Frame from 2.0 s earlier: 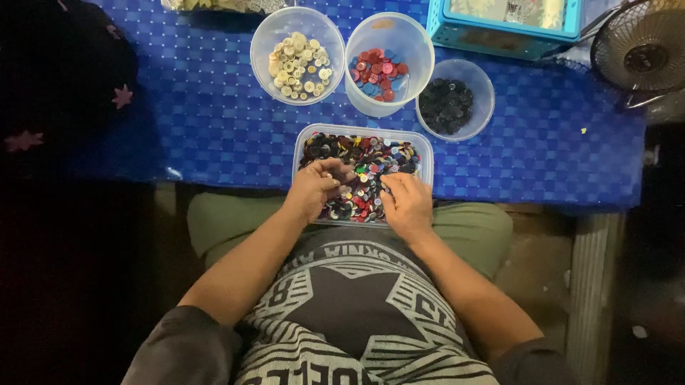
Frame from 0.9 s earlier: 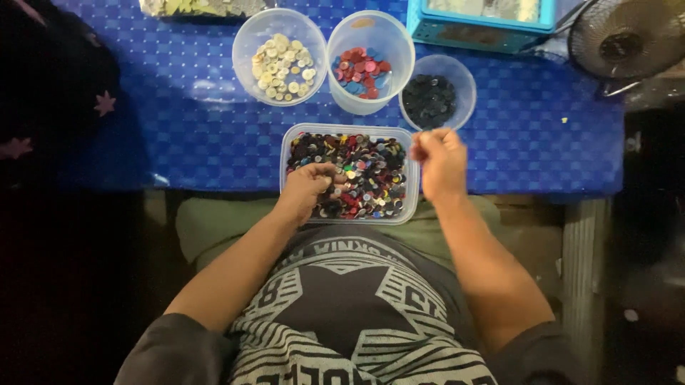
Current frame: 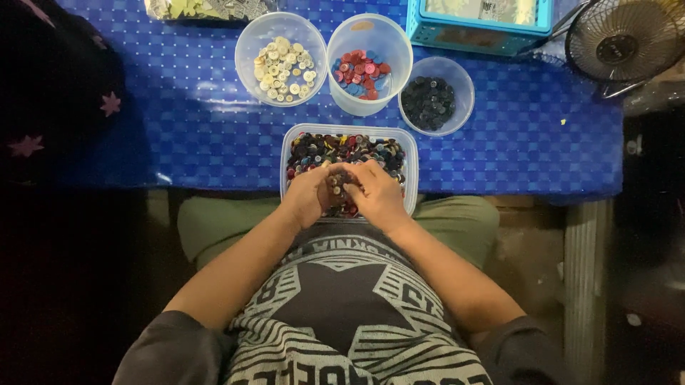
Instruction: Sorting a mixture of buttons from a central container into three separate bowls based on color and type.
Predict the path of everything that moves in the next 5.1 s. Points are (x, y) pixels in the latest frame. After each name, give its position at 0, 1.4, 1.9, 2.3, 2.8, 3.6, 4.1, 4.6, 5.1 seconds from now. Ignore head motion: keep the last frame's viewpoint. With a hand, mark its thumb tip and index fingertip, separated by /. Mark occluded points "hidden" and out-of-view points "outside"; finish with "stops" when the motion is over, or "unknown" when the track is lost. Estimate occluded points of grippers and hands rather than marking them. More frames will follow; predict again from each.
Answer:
small handful of buttons: (336, 186) (326, 183) (336, 177) (337, 185) (324, 189) (339, 189) (320, 180) stops
left hand: (331, 165)/(347, 159) (330, 172)/(333, 165) (327, 158)/(344, 161) (336, 176)/(346, 165) (332, 185)/(334, 177) (340, 190)/(350, 170) (324, 177)/(323, 162) (321, 180)/(322, 165) (327, 182)/(326, 167)
right hand: (344, 183)/(343, 166) (400, 163)/(399, 160) (350, 173)/(344, 171) (342, 173)/(346, 172) (347, 161)/(350, 162) (352, 182)/(351, 178) (375, 170)/(375, 167) (354, 165)/(352, 160) (377, 157)/(379, 157)

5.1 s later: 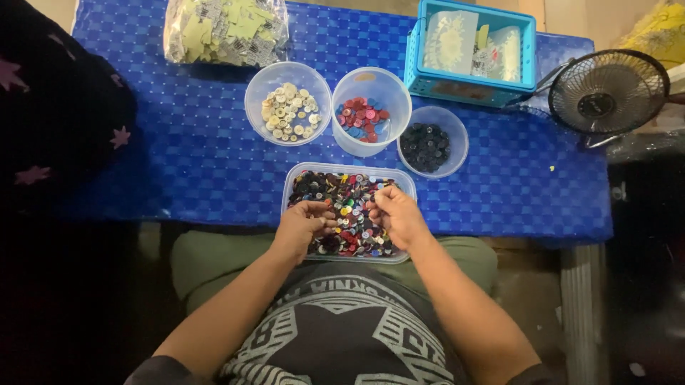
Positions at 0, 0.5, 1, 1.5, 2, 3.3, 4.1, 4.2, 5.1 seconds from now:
left hand: (326, 220)/(325, 206) (328, 220)/(330, 203) (328, 205)/(338, 200) (333, 227)/(337, 207) (324, 196)/(340, 198) (299, 161)/(290, 138) (345, 211)/(340, 209) (340, 210)/(333, 208) (337, 199)/(338, 197)
right hand: (376, 198)/(378, 198) (429, 172)/(434, 162) (341, 227)/(339, 221) (416, 181)/(414, 172) (335, 231)/(333, 222) (390, 204)/(388, 194) (370, 222)/(369, 214) (371, 223)/(368, 214) (370, 219)/(368, 203)

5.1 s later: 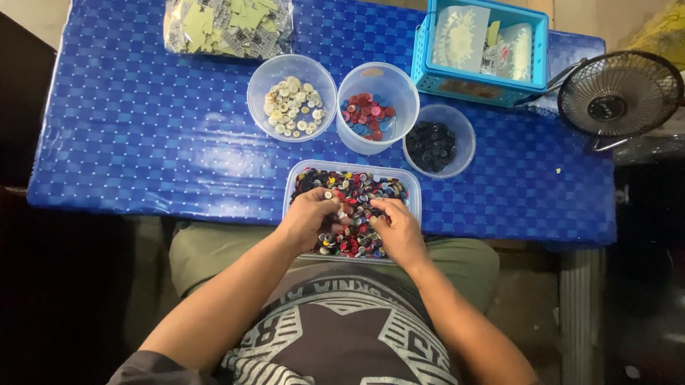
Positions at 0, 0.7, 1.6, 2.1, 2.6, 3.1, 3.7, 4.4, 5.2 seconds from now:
handful of mixed buttons: (336, 212) (344, 216) (344, 222) (347, 223) (349, 222) (345, 229) (336, 231) (349, 232) (345, 234)
white button: hidden hidden hidden hidden hidden hidden hidden (359, 225) (388, 207)
left hand: (341, 198)/(342, 196) (329, 192)/(355, 195) (331, 195)/(357, 204) (338, 199)/(357, 204) (338, 198)/(360, 205) (345, 196)/(360, 215) (344, 212)/(345, 214) (353, 218)/(359, 211) (356, 217)/(356, 215)
right hand: (373, 219)/(372, 203) (350, 237)/(350, 231) (372, 212)/(373, 216) (399, 202)/(398, 197) (385, 202)/(381, 192) (345, 213)/(351, 214) (351, 150)/(347, 131) (357, 226)/(363, 222) (389, 208)/(388, 203)

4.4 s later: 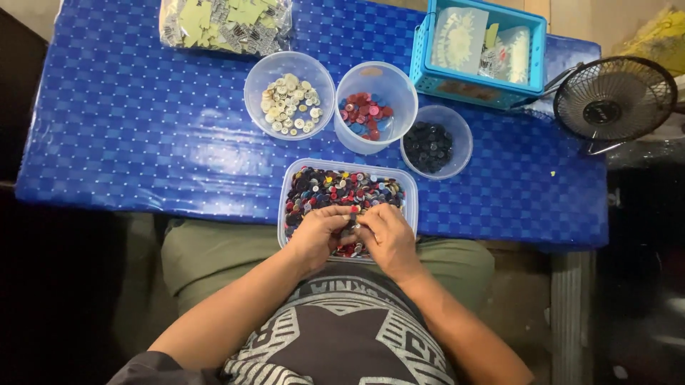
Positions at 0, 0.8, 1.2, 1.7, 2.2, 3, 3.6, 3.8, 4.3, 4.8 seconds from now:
white button: (355, 226) (384, 208) (387, 206) (343, 180) hidden hidden hidden hidden hidden hidden
left hand: (349, 219)/(355, 211) (352, 217)/(352, 216) (348, 213)/(350, 216) (345, 217)/(348, 215) (335, 208)/(350, 204) (343, 209)/(356, 208) (336, 203)/(353, 207) (333, 197)/(355, 204) stops
right hand: (353, 226)/(359, 223) (386, 208)/(385, 203) (388, 205)/(388, 200) (345, 180)/(343, 175) (361, 205)/(358, 198) (360, 216)/(359, 217) (442, 152)/(450, 145) (402, 176)/(402, 166) (339, 218)/(345, 220) (352, 222)/(353, 217)

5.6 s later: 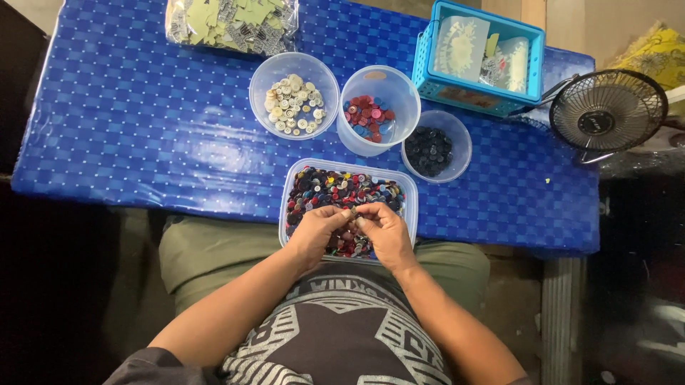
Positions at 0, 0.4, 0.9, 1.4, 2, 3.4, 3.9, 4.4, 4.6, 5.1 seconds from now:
red button: hidden hidden (396, 188) (382, 199) (388, 151) hidden hidden hidden hidden hidden
left hand: (349, 213)/(352, 219) (344, 211)/(350, 217) (343, 211)/(351, 213) (341, 211)/(349, 211) (338, 210)/(346, 209) (344, 225)/(349, 205) (346, 228)/(349, 214) (342, 221)/(348, 213) (340, 220)/(348, 211) (338, 215)/(348, 204)
right hand: (357, 220)/(355, 207) (419, 175)/(416, 162) (402, 187)/(403, 182) (385, 202)/(383, 194) (392, 149)/(387, 149) (354, 228)/(353, 218) (351, 226)/(353, 222) (373, 211)/(373, 214) (435, 172)/(433, 171) (347, 219)/(348, 210)

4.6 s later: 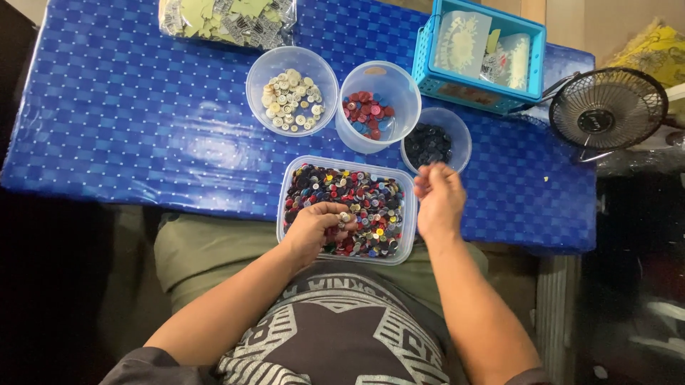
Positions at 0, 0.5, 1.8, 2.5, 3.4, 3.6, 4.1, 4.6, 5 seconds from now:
cream button: (345, 217) (348, 212) (351, 216) (348, 221) (360, 213) (363, 212) (353, 218) (356, 223) hidden
right hand: (435, 170)/(433, 169) (346, 217)/(347, 208) (353, 217)/(354, 223) (347, 226)/(349, 223) (360, 212)/(360, 212) (365, 213)/(364, 212) (356, 220)/(356, 218) (356, 222)/(355, 219) (361, 224)/(364, 217)

